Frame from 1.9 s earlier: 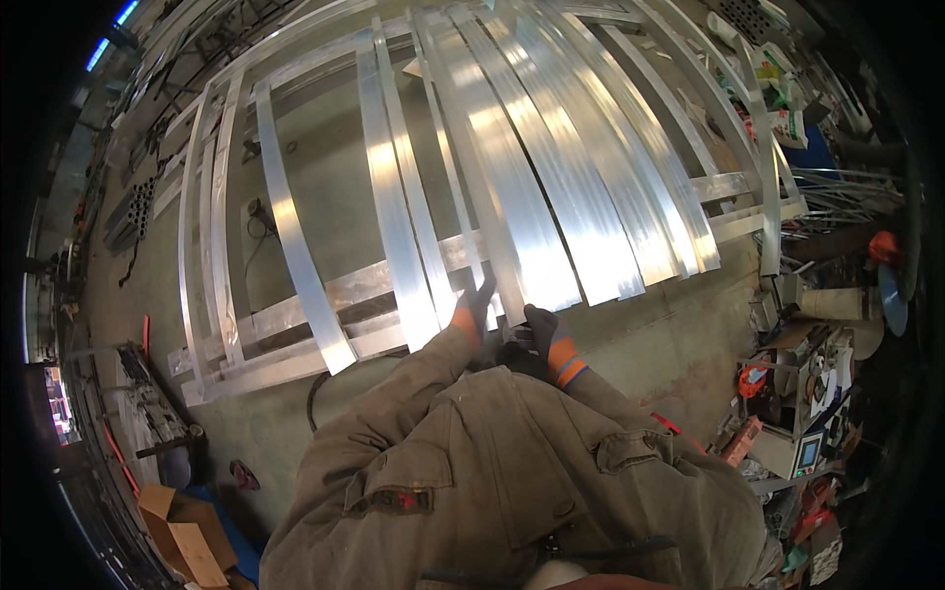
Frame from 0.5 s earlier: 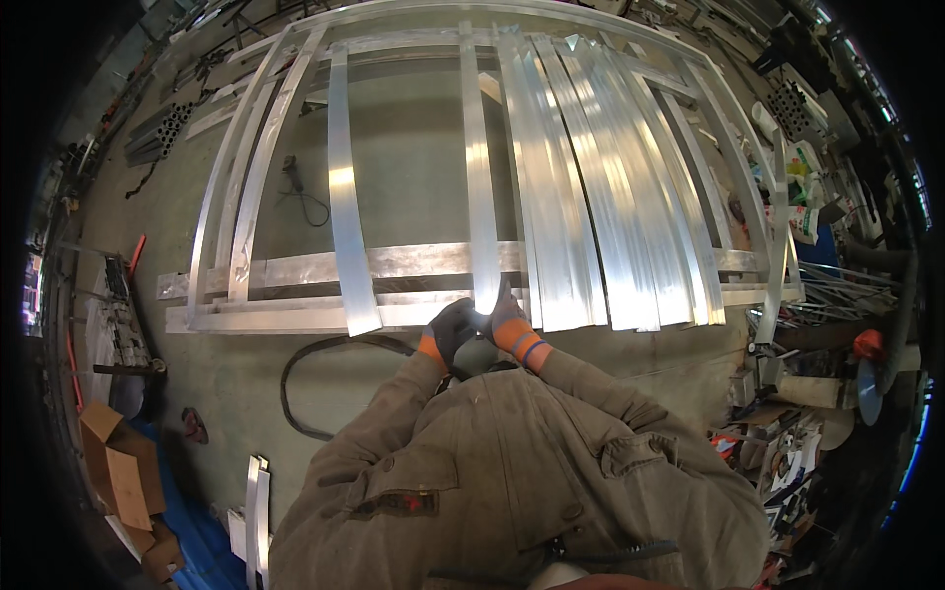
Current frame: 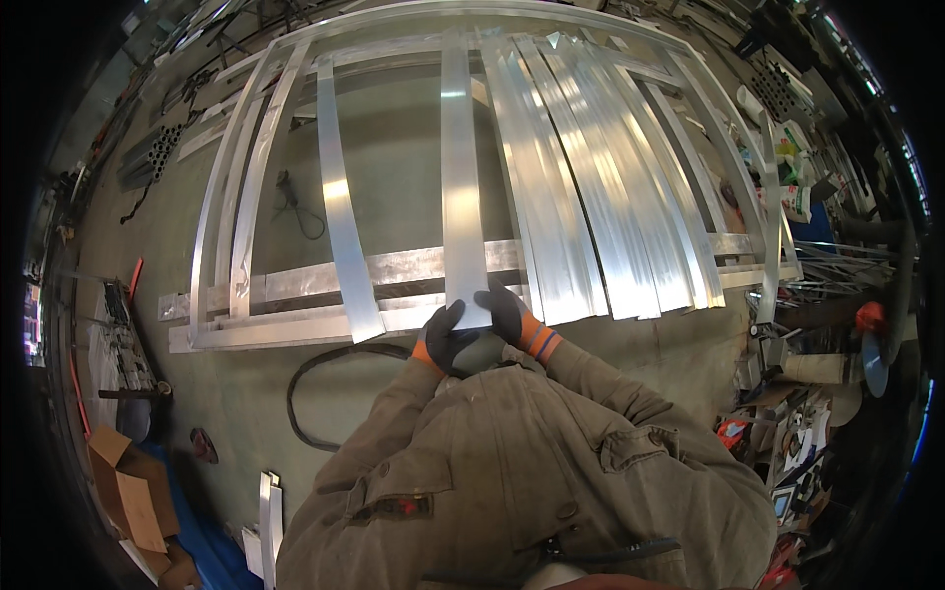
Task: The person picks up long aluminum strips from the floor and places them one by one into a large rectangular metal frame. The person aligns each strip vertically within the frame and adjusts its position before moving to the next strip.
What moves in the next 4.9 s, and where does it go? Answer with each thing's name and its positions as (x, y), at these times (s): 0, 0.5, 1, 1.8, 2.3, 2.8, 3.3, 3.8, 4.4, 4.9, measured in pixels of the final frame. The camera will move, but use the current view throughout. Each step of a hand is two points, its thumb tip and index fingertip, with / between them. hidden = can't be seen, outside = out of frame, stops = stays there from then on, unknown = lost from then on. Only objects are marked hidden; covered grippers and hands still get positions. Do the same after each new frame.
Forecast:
narrow aluminum bar: hidden hidden hidden hidden hidden (471, 192) (462, 202) (458, 198) (458, 198) (440, 168)
flat aluminum strip: hidden hidden hidden hidden hidden (454, 179) (454, 187) (451, 187) (432, 183) (426, 149)
flat aluminum strip: (461, 184) (502, 182) (507, 188) (474, 183) (463, 187) hidden hidden hidden hidden hidden
left hand: (456, 307)/(467, 303) (526, 327)/(503, 290) (523, 323)/(511, 301) (482, 293)/(475, 295) (480, 296)/(460, 297) (474, 301)/(461, 302) (477, 302)/(457, 307) (467, 309)/(468, 321) (443, 296)/(406, 287) (449, 275)/(441, 292)
right hand: (480, 295)/(470, 286) (536, 282)/(507, 287) (535, 294)/(508, 291) (484, 304)/(505, 301) (476, 320)/(491, 339) (501, 316)/(480, 327) (490, 331)/(469, 352) (473, 324)/(453, 344) (464, 321)/(462, 340) (444, 305)/(443, 329)

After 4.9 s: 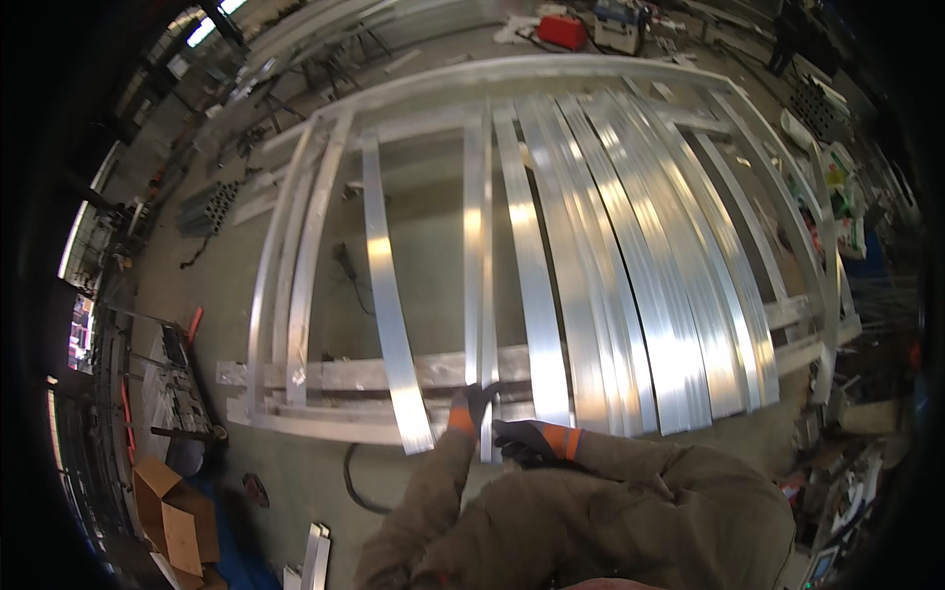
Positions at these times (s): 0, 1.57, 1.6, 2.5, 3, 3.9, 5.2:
narrow aluminum bar: (487, 273) (494, 314) (494, 313) (474, 286) (477, 308) (505, 298) hidden
flat aluminum strip: (529, 251) (529, 251) (529, 251) (529, 251) (529, 251) (529, 251) (530, 280)
flat aluminum strip: (472, 251) (477, 288) stops
left hand: (499, 384)/(492, 396) (431, 556)/(422, 542) (431, 558)/(423, 543) (432, 525)/(429, 506) (475, 416)/(478, 417) (444, 400)/(404, 390) (431, 431)/(392, 417)
right hand: (492, 419)/(493, 436) (529, 209)/(511, 225) (526, 217)/(509, 229) (461, 344)/(457, 316) (460, 402)/(462, 407) (509, 434)/(526, 438) (545, 424)/(564, 418)

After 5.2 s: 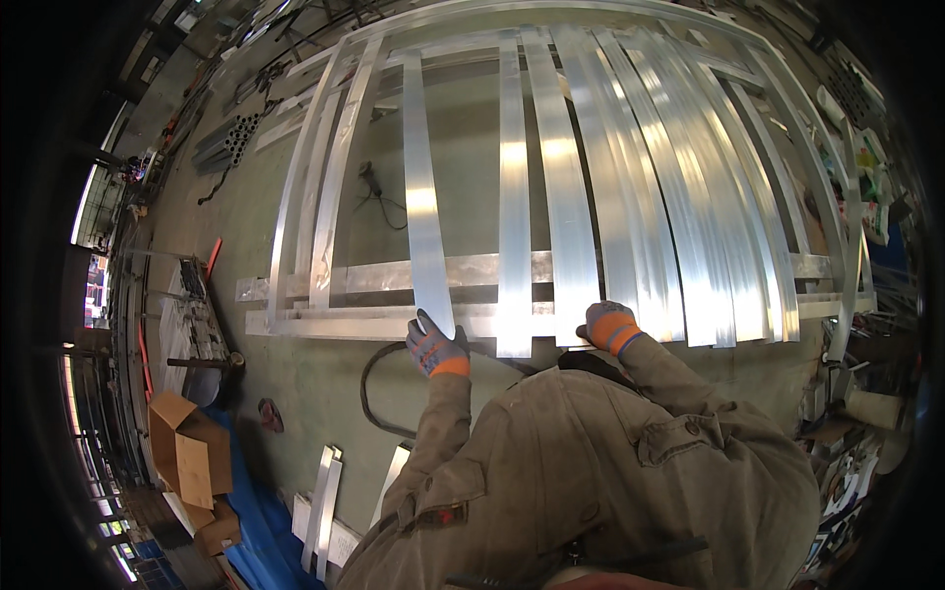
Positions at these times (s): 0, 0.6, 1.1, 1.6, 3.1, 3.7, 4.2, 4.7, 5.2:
flat aluminum strip: (422, 204) (416, 249) (285, 371) (250, 499) (295, 525) (297, 518) (314, 489) stops
left hand: (458, 328)/(419, 312) (480, 353)/(437, 337) (436, 425)/(394, 427) (389, 471)/(355, 488) (422, 525)/(433, 525) (347, 482)/(352, 482) (310, 460)/(307, 458) stops
right hand: (573, 328)/(592, 324) (482, 312)/(468, 300) (395, 367)/(386, 356) (332, 470)/(335, 457) (310, 469)/(317, 453) (308, 471)/(314, 461) (324, 451)/(322, 441) (342, 461)/(337, 458) (348, 461)/(347, 458)

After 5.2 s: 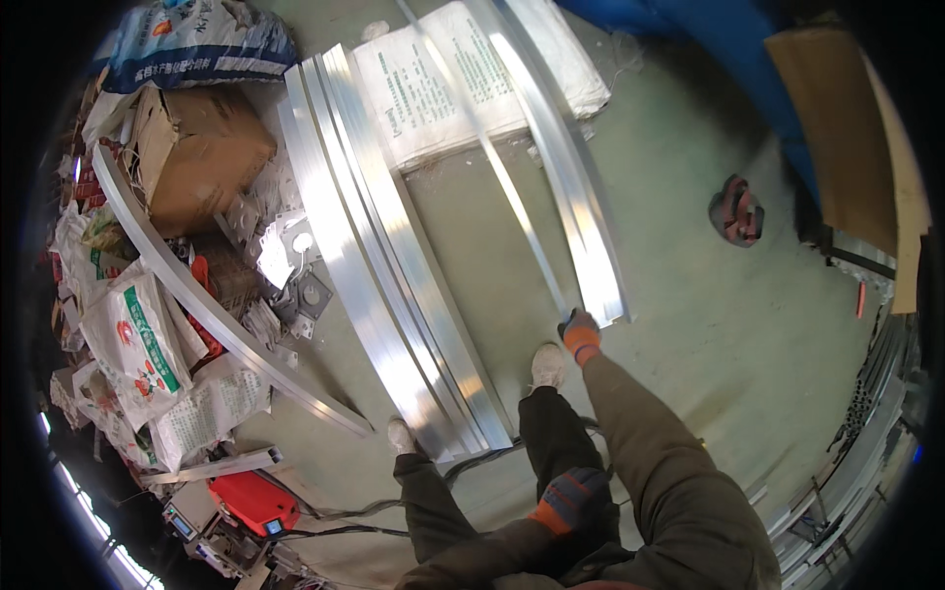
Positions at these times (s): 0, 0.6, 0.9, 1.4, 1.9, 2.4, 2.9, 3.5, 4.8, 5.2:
flat aluminum strip: (495, 162) (505, 185) (499, 199) (500, 216) (505, 234) (505, 234) (505, 234) (505, 234) hidden hidden
bundle of aluminum strips: (376, 258) (376, 258) (376, 258) (376, 258) (407, 326) (415, 331) (407, 323) (328, 381) hidden outside
left hand: (605, 500)/(609, 479) (531, 485)/(531, 470) (456, 500)/(451, 495) (453, 433)/(439, 434) (407, 374)/(389, 375) (412, 374)/(410, 378) (414, 380)/(424, 380) (366, 481)/(354, 448) unknown
right hand: (566, 322)/(571, 319) (588, 388)/(601, 381) (559, 334)/(576, 324) (545, 305)/(557, 298) (462, 380)/(471, 368) (439, 374)/(466, 368) (430, 375)/(449, 364) (390, 443)/(403, 402) unknown

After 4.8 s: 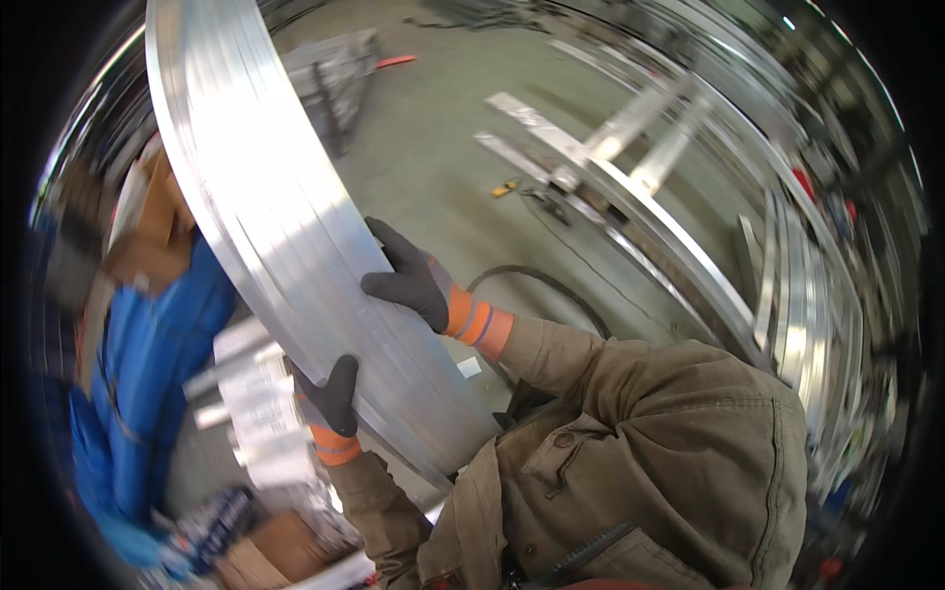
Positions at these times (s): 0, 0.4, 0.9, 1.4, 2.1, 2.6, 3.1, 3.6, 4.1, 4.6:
bundle of aluminum strips: (288, 221) (612, 107) (762, 151) (763, 178) (760, 211) (774, 224) (777, 229) (787, 216) (806, 220) (806, 220)
left hand: (349, 357)/(313, 329) (568, 200)/(546, 169) (708, 186)/(703, 175) (717, 220)/(707, 219) (722, 237)/(707, 234) (708, 273)/(691, 240) (698, 273)/(705, 249) (723, 278)/(719, 247) (743, 299)/(738, 284) (743, 311)/(733, 315)
right hand: (366, 280)/(370, 220) (612, 177)/(615, 152) (721, 203)/(724, 194) (741, 221)/(737, 218) (745, 248)/(738, 252) (718, 292)/(731, 295) (707, 309)/(716, 304) (729, 306)/(732, 309) (712, 321)/(711, 320) (700, 325)/(701, 326)

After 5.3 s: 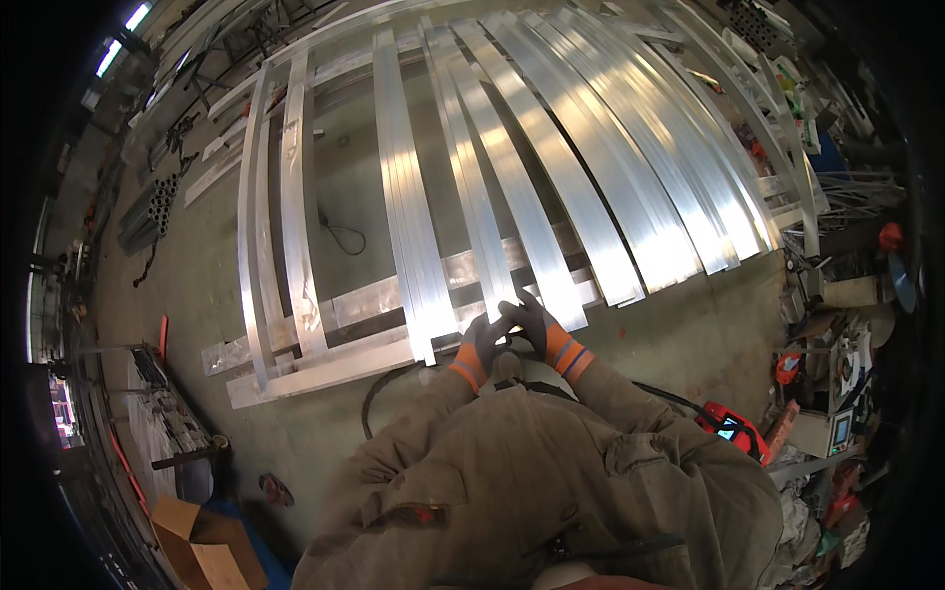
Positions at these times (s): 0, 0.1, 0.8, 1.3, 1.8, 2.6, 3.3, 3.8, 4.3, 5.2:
bundle of aluminum strips: (408, 199) (408, 199) (408, 199) (408, 199) (408, 199) (408, 199) (408, 199) (408, 199) (394, 195) (356, 211)
flat aluminum strip: (511, 177) (511, 177) (511, 177) (511, 177) (509, 168) (545, 176) (558, 166) stops
flat aluminum strip: (470, 184) (469, 183) (466, 181) (464, 178) (444, 188) (462, 184) (505, 183) (494, 182) stops
left hand: (512, 342)/(517, 319) (510, 338)/(514, 314) (501, 299)/(507, 291) (498, 314)/(503, 301) (446, 302)/(485, 285) (467, 280)/(504, 279) (509, 290)/(504, 297) (470, 328)/(433, 305) (448, 313)/(404, 295) (420, 344)/(426, 342)
right hand: (500, 328)/(505, 293) (499, 331)/(501, 294) (504, 309)/(500, 279) (507, 285)/(505, 275) (568, 258)/(531, 251) (601, 274)/(572, 268) (552, 296)/(550, 288) (484, 319)/(492, 298) (459, 328)/(454, 306) (408, 314)/(420, 290)

